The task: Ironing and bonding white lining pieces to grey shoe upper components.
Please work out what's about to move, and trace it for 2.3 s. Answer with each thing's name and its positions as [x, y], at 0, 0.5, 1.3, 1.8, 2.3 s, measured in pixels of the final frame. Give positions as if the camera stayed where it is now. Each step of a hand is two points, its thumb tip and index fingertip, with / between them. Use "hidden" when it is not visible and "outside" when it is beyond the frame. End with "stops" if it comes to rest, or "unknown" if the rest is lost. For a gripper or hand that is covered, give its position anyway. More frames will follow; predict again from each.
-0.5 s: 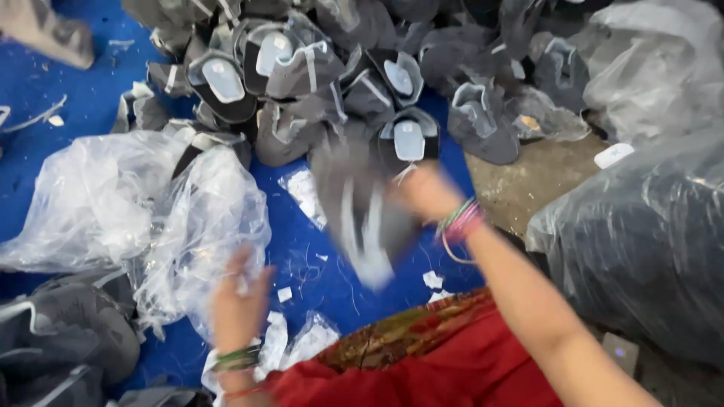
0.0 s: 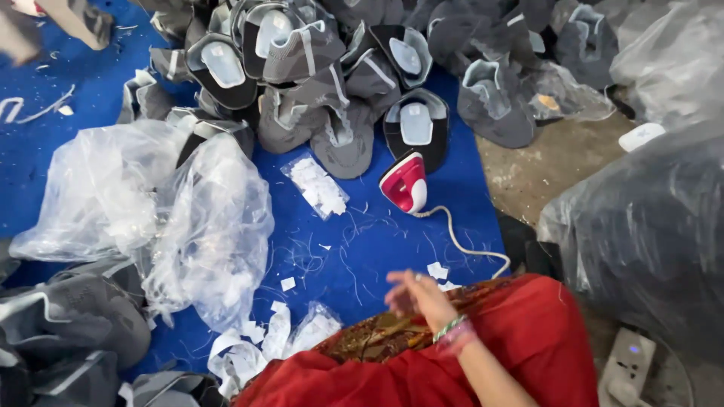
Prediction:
grey shoe upper with black inside and white tongue lining: [77, 322] [103, 330] [369, 242] [383, 258] [364, 275]
right hand: [408, 273]/[390, 281] [368, 322]/[365, 276] [413, 220]/[386, 220] [414, 221]/[413, 211] [400, 270]/[399, 267]

